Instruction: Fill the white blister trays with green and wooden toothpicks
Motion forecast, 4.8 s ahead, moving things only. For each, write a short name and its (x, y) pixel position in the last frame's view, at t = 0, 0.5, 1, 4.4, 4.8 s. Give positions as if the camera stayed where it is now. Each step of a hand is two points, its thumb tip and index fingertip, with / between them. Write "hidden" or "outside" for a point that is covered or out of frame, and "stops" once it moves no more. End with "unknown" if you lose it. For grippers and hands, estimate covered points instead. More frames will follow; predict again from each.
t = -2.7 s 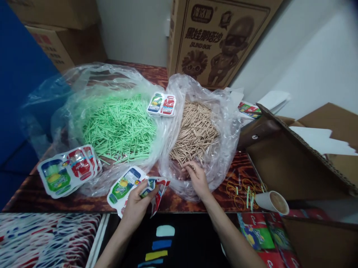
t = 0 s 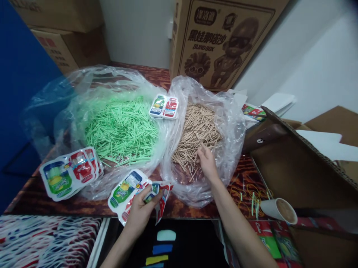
printed green and red pouch: (159, 196) (158, 196) (158, 199) (64, 173) (64, 173)
bunch of wooden toothpicks: (201, 148) (182, 173) (174, 170) hidden hidden
bunch of green toothpicks: hidden hidden hidden (153, 149) (159, 173)
right hand: (197, 150)/(197, 153) (179, 169)/(178, 171) (175, 161)/(175, 162) (147, 148)/(149, 148) (153, 175)/(151, 176)

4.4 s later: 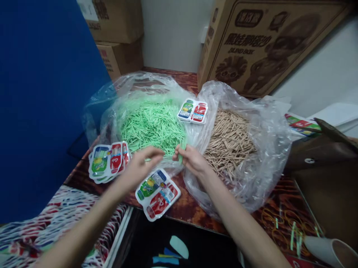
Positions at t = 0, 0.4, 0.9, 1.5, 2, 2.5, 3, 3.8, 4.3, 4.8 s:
printed green and red pouch: (158, 194) (158, 194) (158, 194) (157, 197) (155, 194) (147, 195) (147, 200) (145, 199) (142, 197) (142, 196)
bunch of green toothpicks: (182, 152) (184, 176) (181, 181) (182, 182) (183, 181) (182, 182) (181, 181) (181, 180) (182, 177) (176, 148)
right hand: (176, 150)/(178, 150) (178, 177)/(175, 177) (177, 181)/(172, 184) (178, 181)/(173, 184) (178, 181)/(173, 183) (178, 181)/(173, 184) (177, 181)/(173, 184) (177, 180)/(173, 183) (177, 177)/(175, 180) (173, 150)/(174, 155)

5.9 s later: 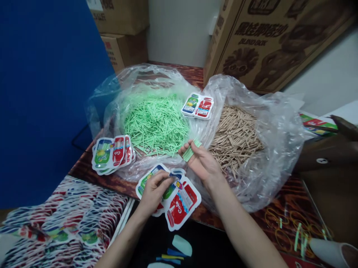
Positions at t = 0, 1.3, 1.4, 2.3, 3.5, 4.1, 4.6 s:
printed green and red pouch: (176, 198) (188, 197) (190, 197) (195, 193) (192, 197) (198, 186) (194, 187)
left hand: (173, 179)/(173, 182) (183, 181)/(184, 180) (185, 191)/(186, 186) (185, 194)/(186, 194) (195, 193)/(193, 192) (204, 182)/(205, 177) (199, 183)/(195, 167)
right hand: (190, 143)/(190, 143) (198, 182)/(192, 182) (200, 185)/(195, 192) (204, 193)/(205, 194) (199, 187)/(204, 199) (208, 161)/(209, 164) (212, 157)/(211, 160)

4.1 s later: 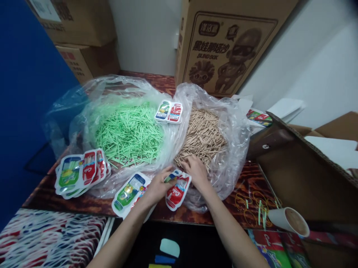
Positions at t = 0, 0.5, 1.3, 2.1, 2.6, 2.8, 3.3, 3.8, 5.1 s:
printed green and red pouch: (174, 187) (171, 188) (169, 188) (182, 163) (184, 172) (180, 160) (188, 167) (185, 164) (179, 191)
left hand: (179, 182)/(180, 177) (175, 183)/(172, 169) (171, 183)/(172, 181) (186, 158)/(187, 157) (189, 168)/(187, 165) (186, 156)/(185, 155) (192, 163)/(189, 162) (188, 160)/(188, 159) (182, 186)/(182, 182)
right hand: (183, 161)/(184, 164) (187, 156)/(187, 160) (197, 154)/(201, 160) (182, 176)/(184, 180) (186, 174)/(188, 177) (183, 176)/(184, 180) (185, 173)/(184, 177) (182, 174)/(183, 175) (171, 192)/(171, 194)

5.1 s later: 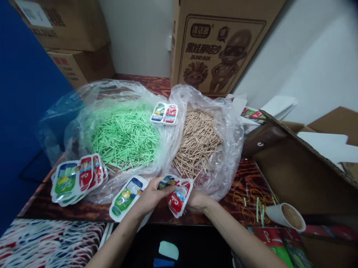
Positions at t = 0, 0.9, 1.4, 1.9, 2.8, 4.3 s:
printed green and red pouch: (175, 193) (142, 192) (139, 191) (138, 192) (140, 194) (157, 196)
bunch of wooden toothpicks: hidden (184, 182) (185, 181) (186, 180) (183, 183) (181, 168)
left hand: (178, 188)/(178, 184) (147, 186)/(144, 181) (143, 186)/(141, 181) (143, 187)/(141, 181) (144, 190)/(142, 186) (159, 193)/(160, 189)
right hand: (168, 194)/(169, 196) (182, 181)/(179, 184) (188, 170)/(186, 171) (182, 169)/(182, 169) (178, 181)/(174, 183) (178, 164)/(177, 165)

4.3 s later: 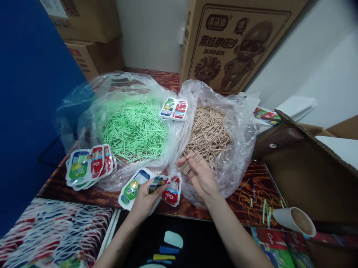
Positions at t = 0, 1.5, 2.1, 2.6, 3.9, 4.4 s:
printed green and red pouch: (166, 188) (162, 184) (136, 184) (83, 166) (76, 165) (76, 165)
left hand: (167, 186)/(168, 182) (163, 181)/(165, 181) (128, 177)/(133, 179) (75, 157)/(73, 157) (122, 170)/(124, 163) (119, 175)/(122, 169)
right hand: (188, 159)/(186, 160) (174, 178)/(169, 181) (170, 185)/(165, 177) (160, 188)/(155, 191) (157, 129)/(159, 126) (156, 125)/(156, 129)

